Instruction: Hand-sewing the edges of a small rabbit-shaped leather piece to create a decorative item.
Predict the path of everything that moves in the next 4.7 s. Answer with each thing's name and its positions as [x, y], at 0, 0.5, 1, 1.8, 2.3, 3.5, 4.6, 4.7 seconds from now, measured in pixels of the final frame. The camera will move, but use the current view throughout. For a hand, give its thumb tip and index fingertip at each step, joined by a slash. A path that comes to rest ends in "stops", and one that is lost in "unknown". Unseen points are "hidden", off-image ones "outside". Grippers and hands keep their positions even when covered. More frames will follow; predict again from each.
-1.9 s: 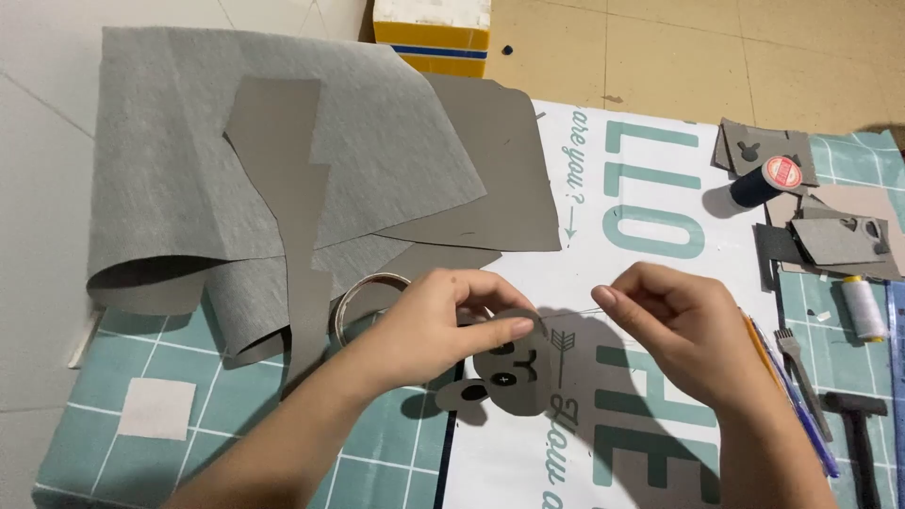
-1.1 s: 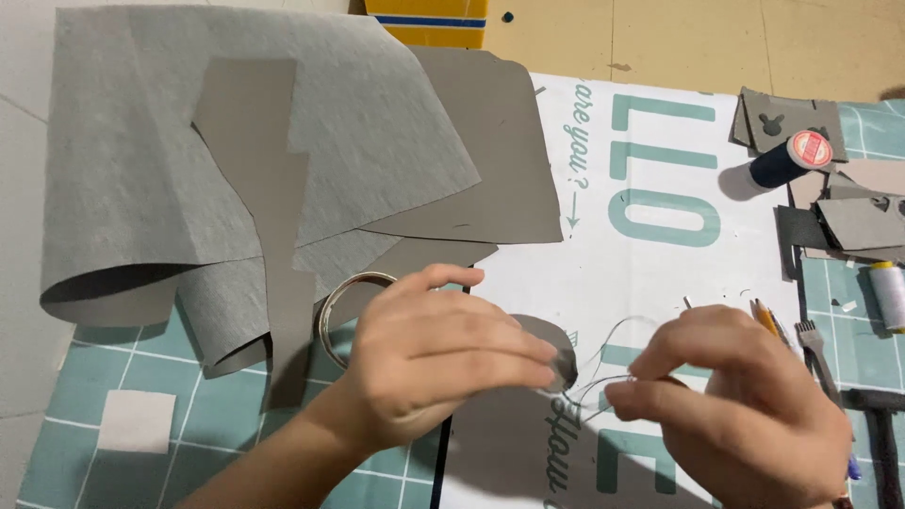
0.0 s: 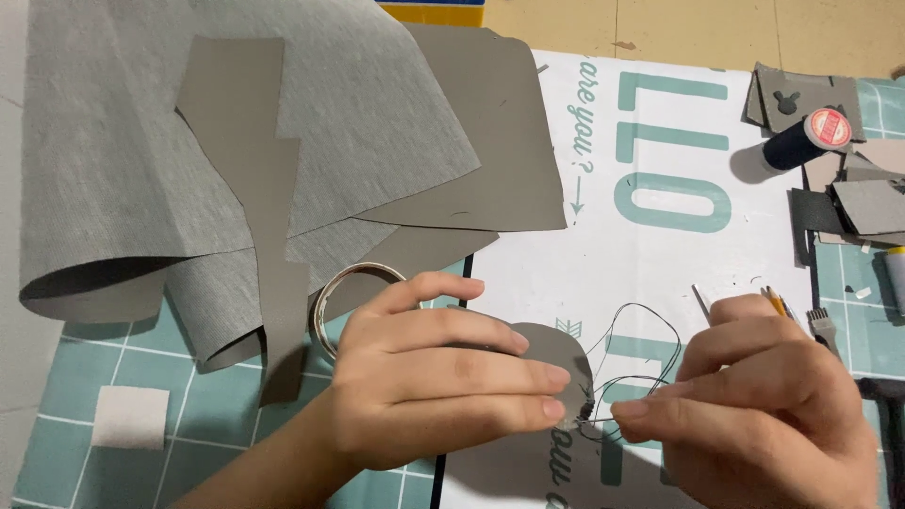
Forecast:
gray rabbit-shaped leather piece: [544, 361] [546, 357] [513, 373] [491, 376] [499, 373] [508, 370] [468, 391] [485, 396]
sewing needle with black thread: [600, 420] [598, 419] [582, 352] [532, 320] [534, 317] [537, 296] [501, 308] [515, 317]
left hand: [544, 387]/[546, 407] [548, 383]/[545, 405] [538, 361]/[559, 354] [517, 327]/[518, 320] [519, 323]/[522, 319] [529, 308]/[529, 310] [478, 307]/[447, 330] [498, 309]/[467, 326]
right hand: [636, 373]/[622, 389] [643, 377]/[622, 393] [600, 338]/[595, 335] [524, 315]/[521, 314] [535, 311]/[530, 310] [562, 292]/[539, 290] [656, 249]/[645, 208] [690, 249]/[683, 213]

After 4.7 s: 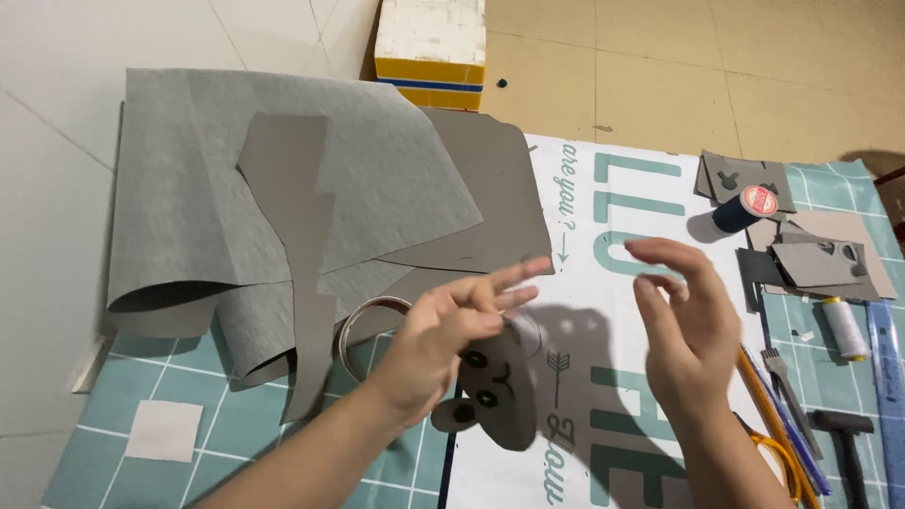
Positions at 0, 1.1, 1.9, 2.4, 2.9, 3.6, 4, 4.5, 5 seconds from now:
gray rabbit-shaped leather piece: [492, 383] [511, 413] [508, 421] [508, 434] [506, 404] [488, 425] [505, 447] [507, 450] [509, 424]
sewing needle with black thread: [515, 322] [540, 349] [597, 320] [668, 303] [578, 349] [638, 325] [715, 316] [746, 355] hidden
left hand: [502, 316]/[478, 330] [529, 355]/[510, 368] [531, 372]/[512, 381] [530, 384]/[506, 390] [517, 345]/[489, 358] [514, 377]/[499, 387] [528, 404]/[516, 411] [525, 409]/[502, 414] [525, 375]/[507, 386]
right hand: [646, 282]/[638, 254] [540, 373]/[545, 368] [638, 298]/[644, 301] [695, 295]/[731, 257] [563, 379]/[560, 334] [627, 342]/[629, 267] [742, 250]/[793, 332] [880, 299]/[893, 308] [555, 412]/[543, 368]

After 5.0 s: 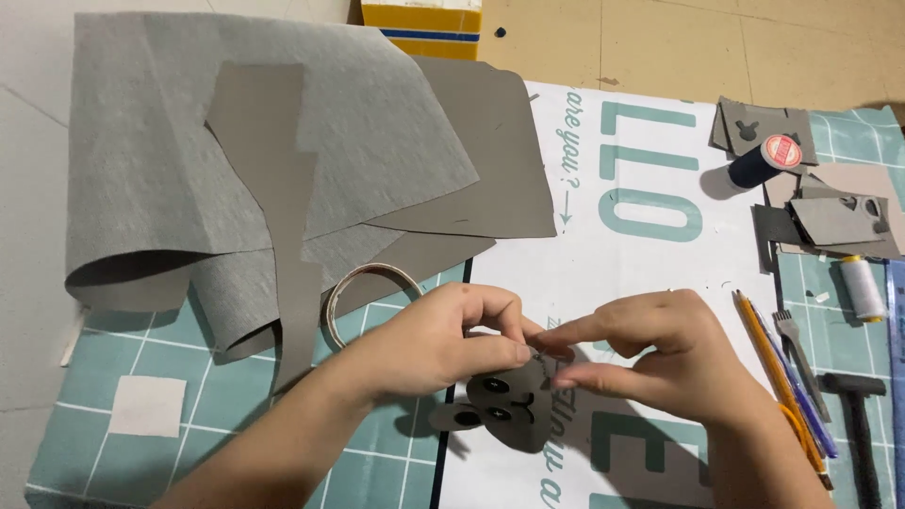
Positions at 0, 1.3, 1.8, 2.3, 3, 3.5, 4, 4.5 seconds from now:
gray rabbit-shaped leather piece: [508, 404] [539, 388] [540, 392] [550, 404] [547, 468] [544, 474] [537, 422] [520, 353]
sewing needle with black thread: hidden [577, 334] [585, 322] [623, 282] [636, 271] [631, 269] [658, 247] [542, 315]
left hand: [525, 352]/[506, 363] [549, 354]/[545, 351] [553, 359]/[547, 356] [556, 364]/[549, 360] [566, 420]/[571, 411] [564, 429]/[570, 419] [552, 371]/[569, 361] [519, 300]/[532, 301]
right hand: [558, 389]/[545, 342] [589, 329]/[584, 339] [596, 313]/[586, 318] [650, 261]/[640, 263] [654, 252]/[646, 256] [647, 250]/[643, 257] [682, 226]/[676, 226] [549, 324]/[552, 333]

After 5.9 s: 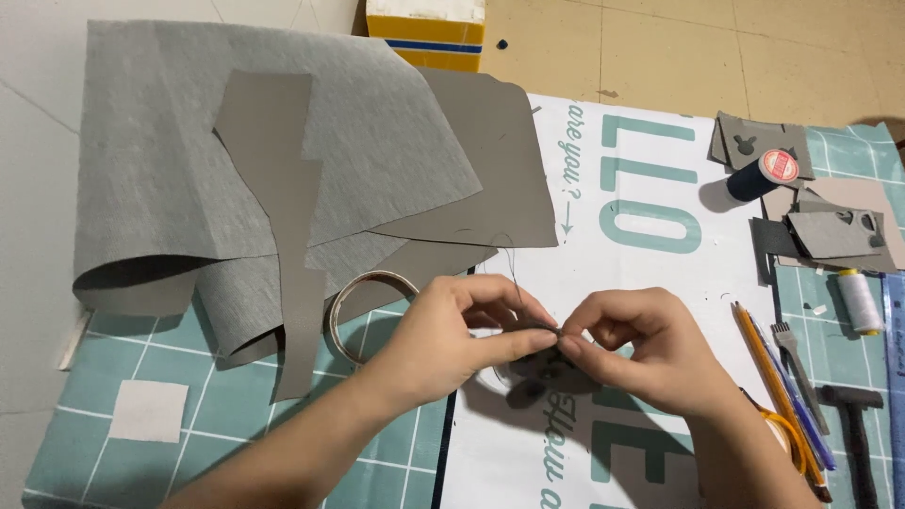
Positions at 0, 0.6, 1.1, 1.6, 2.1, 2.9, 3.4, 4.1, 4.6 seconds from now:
gray rabbit-shaped leather piece: [546, 365] [566, 336] [567, 340] [560, 350] [535, 351] [489, 243] [510, 388] [486, 359] [551, 346]
sewing needle with black thread: [559, 334] [571, 357] [575, 360] [570, 371] [681, 277] [568, 301] [731, 272] [656, 316] [584, 359]
left hand: [555, 347]/[549, 319] [558, 354]/[545, 364] [556, 352]/[575, 355] [539, 363]/[527, 393] [536, 327]/[526, 299] [452, 235]/[448, 220] [525, 344]/[537, 349] [506, 331]/[522, 329] [529, 327]/[549, 351]
right hand: [567, 352]/[563, 352] [580, 367]/[587, 353] [580, 366]/[587, 360] [581, 385]/[582, 361] [710, 230]/[697, 207] [581, 317]/[570, 308] [780, 229]/[774, 185] unknown

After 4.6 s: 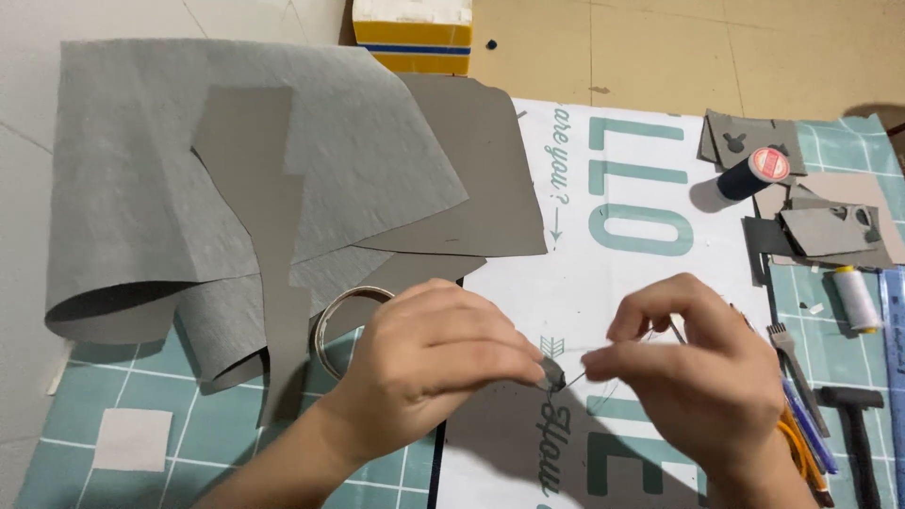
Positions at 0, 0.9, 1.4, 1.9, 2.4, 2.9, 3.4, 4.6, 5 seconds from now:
gray rabbit-shaped leather piece: [537, 370] [538, 360] [539, 359] [499, 382] [491, 453] [494, 429] [493, 426] [473, 349] [461, 398]
sewing needle with black thread: [575, 378] [571, 398] [569, 398] [570, 384] [548, 392] [538, 369] [533, 360] [528, 292] [558, 305]
left hand: [514, 352]/[537, 375] [500, 355]/[539, 383] [498, 356]/[539, 380] [542, 389]/[542, 380] [532, 396]/[531, 397] [526, 368]/[520, 374] [525, 359]/[515, 367] [475, 287]/[467, 297] [489, 323]/[464, 339]
right hand: [612, 329]/[593, 360] [610, 357]/[591, 383] [610, 357]/[588, 380] [607, 340]/[584, 366] [560, 373]/[555, 378] [544, 367]/[543, 369] [540, 355]/[532, 362] [573, 356]/[593, 371] [633, 251]/[629, 222]

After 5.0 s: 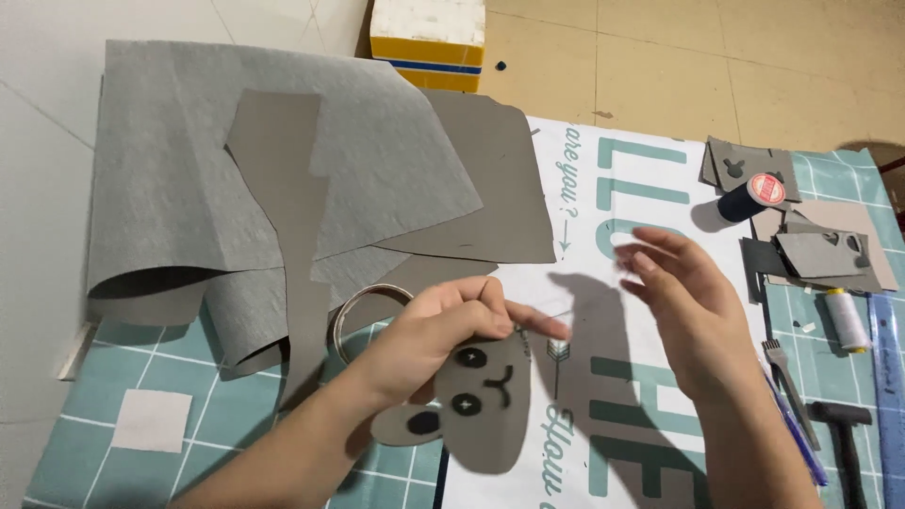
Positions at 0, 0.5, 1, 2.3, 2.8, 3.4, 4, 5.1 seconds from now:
gray rabbit-shaped leather piece: [479, 389] [514, 404] [514, 405] [508, 423] [494, 439] [499, 415] [507, 438] [566, 436]
sewing needle with black thread: [566, 312] [541, 335] [552, 344] [624, 317] [749, 296] [557, 345] [552, 342] [654, 302]
left hand: [508, 321]/[484, 334] [529, 339]/[522, 349] [530, 341]/[521, 354] [541, 360]/[520, 366] [530, 378]/[503, 382] [528, 346]/[513, 357] [540, 370]/[522, 375] [567, 388]/[557, 388]
right hand: [639, 263]/[636, 237] [547, 351]/[545, 346] [570, 349]/[570, 347] [683, 272]/[687, 260] [878, 234]/[884, 253] [587, 413]/[582, 375] [573, 358]/[563, 349] [680, 282]/[688, 297]

